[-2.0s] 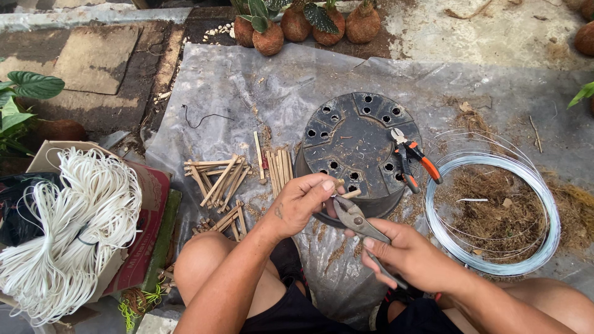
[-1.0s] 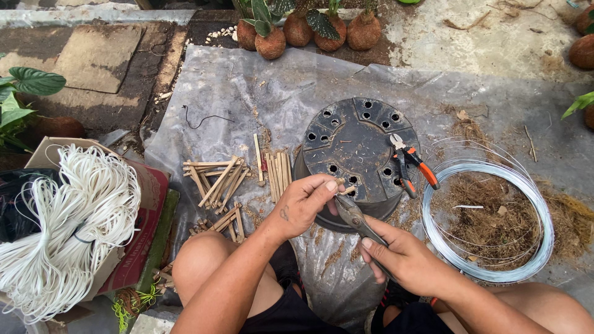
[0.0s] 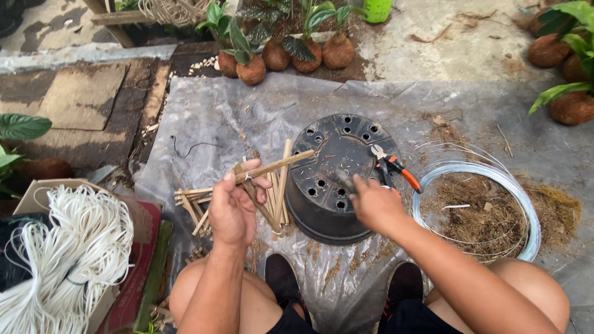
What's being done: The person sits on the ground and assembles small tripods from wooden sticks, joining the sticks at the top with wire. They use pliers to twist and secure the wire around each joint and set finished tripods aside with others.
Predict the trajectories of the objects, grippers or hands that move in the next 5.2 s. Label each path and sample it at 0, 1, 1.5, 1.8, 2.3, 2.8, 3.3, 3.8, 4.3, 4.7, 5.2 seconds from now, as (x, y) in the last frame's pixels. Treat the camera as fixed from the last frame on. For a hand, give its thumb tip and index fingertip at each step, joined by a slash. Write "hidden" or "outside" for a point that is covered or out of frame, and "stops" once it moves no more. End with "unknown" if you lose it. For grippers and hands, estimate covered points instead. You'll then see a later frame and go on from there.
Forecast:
wooden stick triangle frame: (265, 176) (288, 156) (297, 157) (301, 163) (299, 164) (283, 161) (287, 157) (290, 157) (294, 160) (299, 162) (302, 163)
grey metal pliers: (347, 182) (342, 196) stops
orange and black wire cutters: (391, 169) (389, 165) (346, 208) (338, 213) (338, 212) (351, 204) (384, 193) (346, 219) (344, 206) stops
left hand: (231, 175)/(258, 163) (311, 193)/(295, 159) (316, 192)/(307, 162) (318, 194)/(313, 167) (323, 197)/(316, 169) (304, 185)/(298, 163) (316, 192)/(307, 165) (317, 191)/(309, 165) (322, 196)/(316, 169) (326, 199)/(321, 172) (331, 203)/(325, 177)
right hand: (354, 197)/(358, 175) (391, 151)/(382, 154) (355, 230)/(338, 208) (349, 235)/(335, 206) (347, 236)/(333, 215) (355, 194)/(352, 200) (390, 202)/(363, 170) (349, 229)/(337, 207) (350, 230)/(337, 202) (347, 234)/(340, 193) (348, 232)/(340, 194)

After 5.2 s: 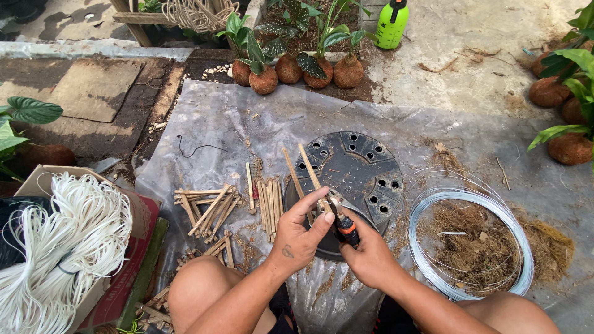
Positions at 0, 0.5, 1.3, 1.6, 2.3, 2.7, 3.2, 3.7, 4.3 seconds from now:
wooden stick triangle frame: (306, 174) (307, 177) (306, 173) (310, 170) (320, 253) (321, 248) (330, 263) (328, 265) (327, 275)
orange and black wire cutters: (343, 223) (342, 224) (340, 220) (353, 212) (356, 206) (353, 233) (368, 228) (354, 224) (350, 233)
left hand: (331, 217)/(327, 190) (329, 216)/(327, 192) (329, 215)/(326, 189) (319, 210)/(311, 176) (299, 188)/(324, 209) (318, 197)/(328, 214) (323, 220)/(322, 226) (323, 223)/(320, 230) (329, 230)/(321, 238)
right hand: (344, 248)/(340, 209) (344, 247)/(336, 216) (340, 247)/(335, 240) (344, 236)/(346, 216) (357, 232)/(364, 208) (352, 245)/(346, 241) (361, 235)/(360, 232) (356, 242)/(366, 221) (351, 248)/(360, 218)

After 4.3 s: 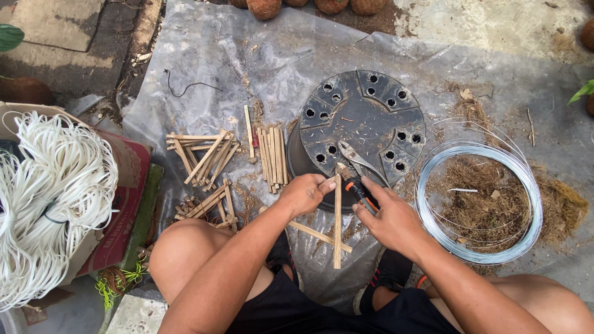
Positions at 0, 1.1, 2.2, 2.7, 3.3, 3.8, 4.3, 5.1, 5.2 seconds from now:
wooden stick triangle frame: (329, 227) (328, 227) (316, 222) (318, 220) (341, 184) (343, 163) (351, 173) stops
orange and black wire cutters: (357, 188) (357, 188) (356, 186) (357, 186) (399, 137) (429, 144) stops
left hand: (335, 183)/(325, 191) (336, 183)/(326, 189) (333, 183)/(323, 185) (333, 182)/(321, 185) (319, 144)/(325, 154) (305, 137)/(317, 135) (300, 137)/(313, 127) (296, 138)/(307, 125) (296, 136)/(307, 123)
right hand: (358, 204)/(369, 173) (365, 207)/(375, 170) (373, 200)/(370, 181) (366, 202)/(363, 185) (389, 146)/(399, 130) (404, 148)/(383, 135) (431, 146)/(392, 131) (435, 148)/(404, 143) (433, 149)/(402, 144)

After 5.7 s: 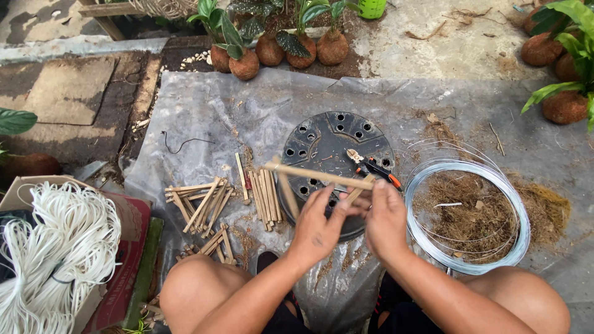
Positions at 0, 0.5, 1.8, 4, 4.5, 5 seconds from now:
wooden stick triangle frame: (320, 190) (289, 201) (281, 206) hidden hidden hidden
coil of silver wire: (467, 216) (467, 216) (467, 216) (467, 216) (467, 214) (479, 202)
left hand: (346, 204)/(333, 185) (337, 200)/(343, 194) (332, 205)/(337, 203) unknown
right hand: (382, 182)/(363, 184) (360, 197)/(348, 201) (345, 201)/(338, 195) (421, 152)/(417, 140) (411, 162)/(401, 158) (497, 108)/(497, 111)

